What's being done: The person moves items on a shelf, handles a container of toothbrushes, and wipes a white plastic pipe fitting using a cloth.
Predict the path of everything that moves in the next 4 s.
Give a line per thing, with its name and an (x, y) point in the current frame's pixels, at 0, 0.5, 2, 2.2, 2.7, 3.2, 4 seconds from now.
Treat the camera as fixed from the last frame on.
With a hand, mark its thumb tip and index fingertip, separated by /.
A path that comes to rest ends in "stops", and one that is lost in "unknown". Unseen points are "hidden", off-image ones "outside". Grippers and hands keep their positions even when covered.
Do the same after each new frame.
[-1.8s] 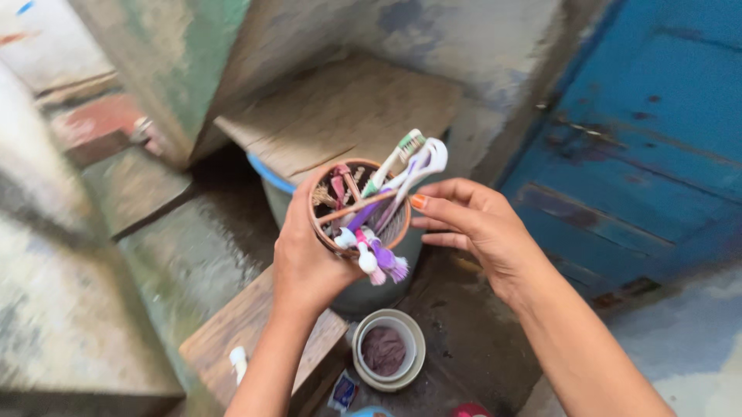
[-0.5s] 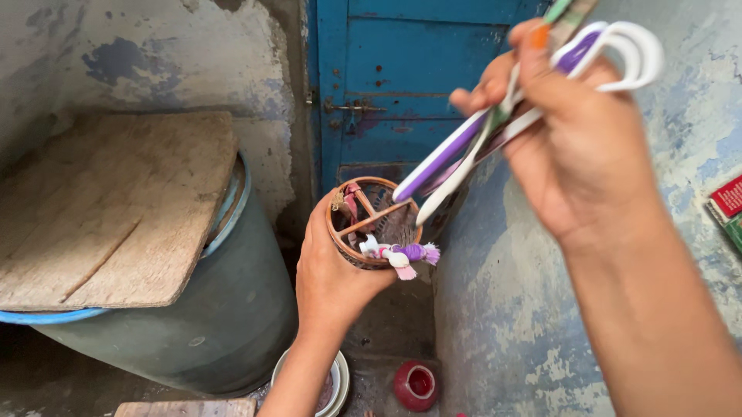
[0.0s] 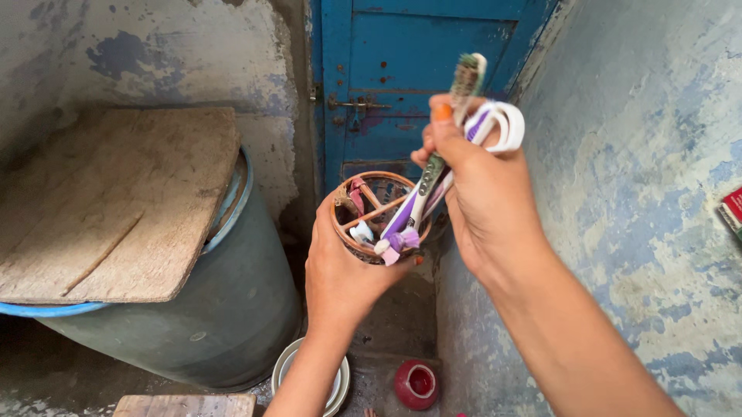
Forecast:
brown plastic toothbrush holder: (379, 219) (368, 215) (374, 222) (386, 189) (391, 215) (390, 227) (359, 210)
bunch of toothbrushes and tongue cleaners: (452, 156) (417, 194) (408, 187) (375, 202) (367, 206) (376, 220) (343, 190)
small wooden stick: (343, 203) (341, 190) (355, 198) (359, 194) (368, 182) (378, 170) hidden
left hand: (414, 258)/(344, 190) (413, 250)/(344, 184) (420, 243)/(359, 179) (404, 238)/(356, 186) (421, 256)/(364, 185) (415, 267)/(362, 193) (396, 242)/(333, 183)
right hand: (440, 112)/(438, 106) (386, 193)/(390, 172) (376, 183)/(381, 169) (342, 228)/(346, 188) (407, 161)/(398, 149) (395, 159)/(387, 155) (374, 202)/(365, 181)

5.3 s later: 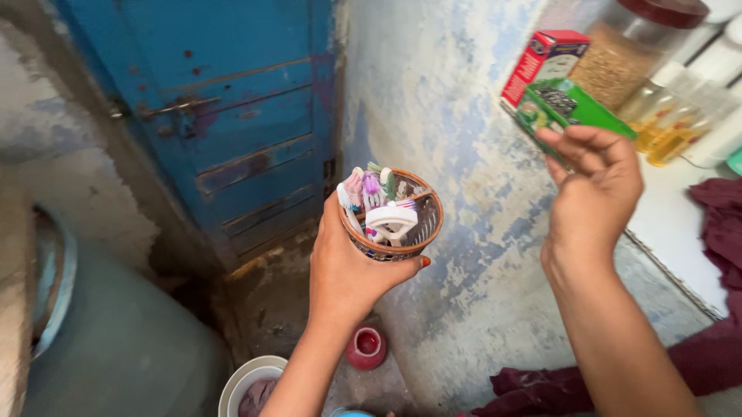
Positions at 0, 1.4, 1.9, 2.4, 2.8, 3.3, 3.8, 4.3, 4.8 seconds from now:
brown plastic toothbrush holder: (394, 220) outside outside outside outside (740, 165) stops
bunch of toothbrushes and tongue cleaners: (379, 206) outside outside outside outside outside outside outside hidden
long maroon cloth: (701, 336) outside outside outside outside outside outside outside outside
left hand: (426, 259)/(355, 184) outside outside outside outside outside (664, 161)/(605, 88) (629, 194)/(567, 123) (488, 180)/(420, 130)
right hand: (564, 170)/(577, 134) outside outside outside outside outside outside outside (705, 136)/(706, 138)

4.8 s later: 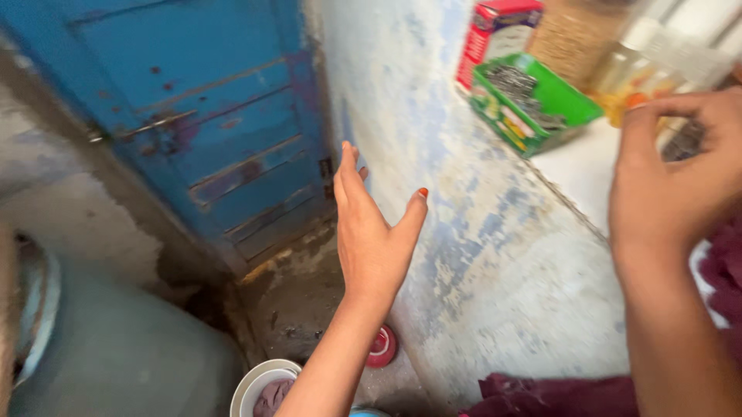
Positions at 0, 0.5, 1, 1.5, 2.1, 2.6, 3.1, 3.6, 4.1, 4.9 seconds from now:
left hand: (420, 194)/(344, 145) (249, 239)/(187, 205) outside outside outside outside outside outside outside outside
right hand: (646, 130)/(648, 132) (273, 201)/(269, 223) (87, 370)/outside (62, 401)/outside (86, 408)/outside outside (94, 413)/outside (188, 306)/(159, 337) (247, 373)/(228, 396) outside

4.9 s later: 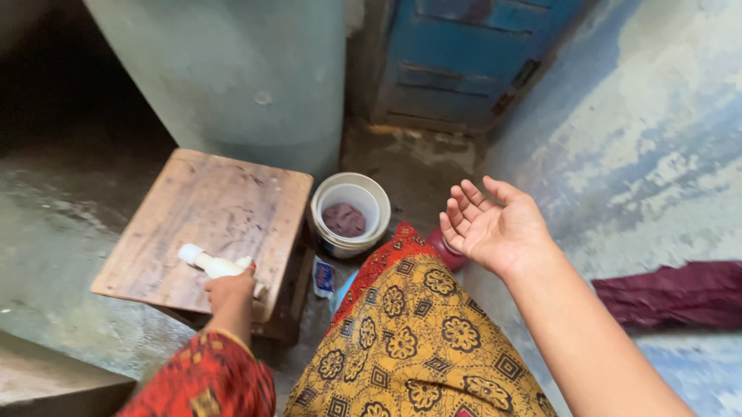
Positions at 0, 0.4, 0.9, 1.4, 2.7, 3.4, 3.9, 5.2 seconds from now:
white plastic pipe fitting: (218, 268) (240, 266) (326, 208) (334, 226) (234, 265) (224, 253) stops
blue and white Ruby dish wash packet: (323, 278) (323, 278) (323, 278) (323, 278) (323, 278) (323, 278) (307, 256) (480, 161)
left hand: (253, 266)/(209, 291) (255, 275)/(248, 284) (349, 252)/(331, 224) (358, 260)/(347, 239) (282, 278)/(274, 270) (319, 278)/(310, 280) (330, 262)/(323, 269) (566, 105)/(583, 97)
right hand: (482, 179)/(466, 184) (475, 192)/(462, 197) (385, 205)/(370, 197) (382, 233)/(369, 223) (347, 285)/(344, 268) (402, 284)/(395, 272) (456, 326)/(443, 307) (566, 148)/(583, 131)

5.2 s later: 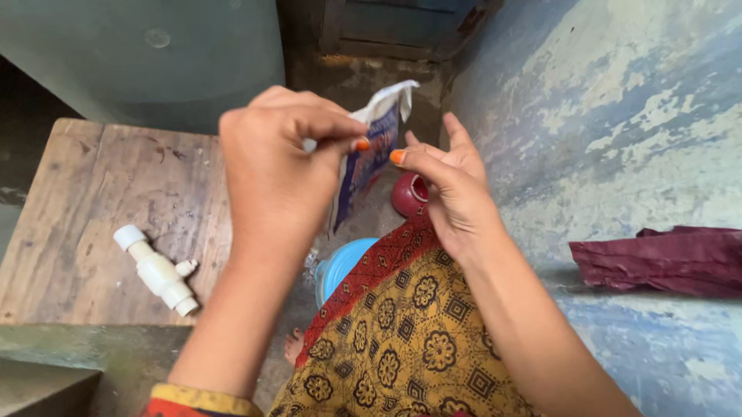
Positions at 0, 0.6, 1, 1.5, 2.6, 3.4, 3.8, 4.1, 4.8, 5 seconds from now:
blue and white Ruby dish wash packet: (365, 151) outside outside outside outside outside outside outside outside outside
left hand: (347, 131)/(357, 122) outside outside unknown
right hand: (402, 159)/(448, 114) outside outside outside outside outside outside outside outside outside

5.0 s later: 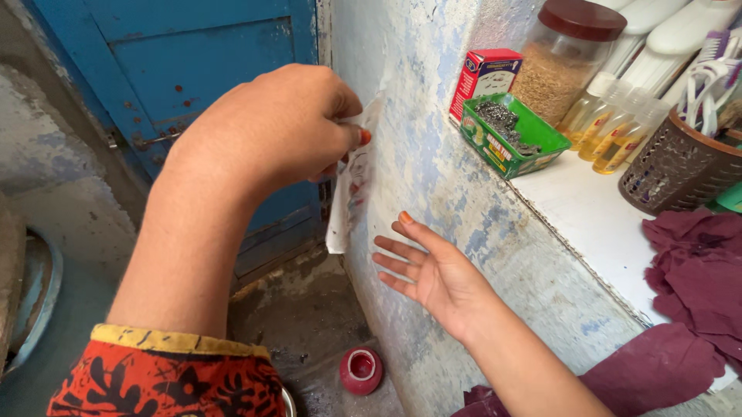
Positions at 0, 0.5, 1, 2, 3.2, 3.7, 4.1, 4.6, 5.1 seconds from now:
long maroon cloth: (693, 319) (693, 319) (693, 319) outside outside outside outside outside outside
blue and white Ruby dish wash packet: (351, 185) (418, 163) (479, 146) (611, 138) outside outside outside outside outside
left hand: (357, 139)/(337, 148) (398, 105)/(380, 113) (457, 233)/(439, 206) (564, 214)/(549, 199) outside outside outside outside outside
right hand: (411, 225)/(397, 226) (445, 226)/(420, 206) (486, 220)/(470, 200) (686, 249)/outside (700, 284)/(715, 312) (694, 289)/(724, 303) (695, 288)/(718, 292) (692, 289)/(719, 290) (698, 284)/(719, 283)

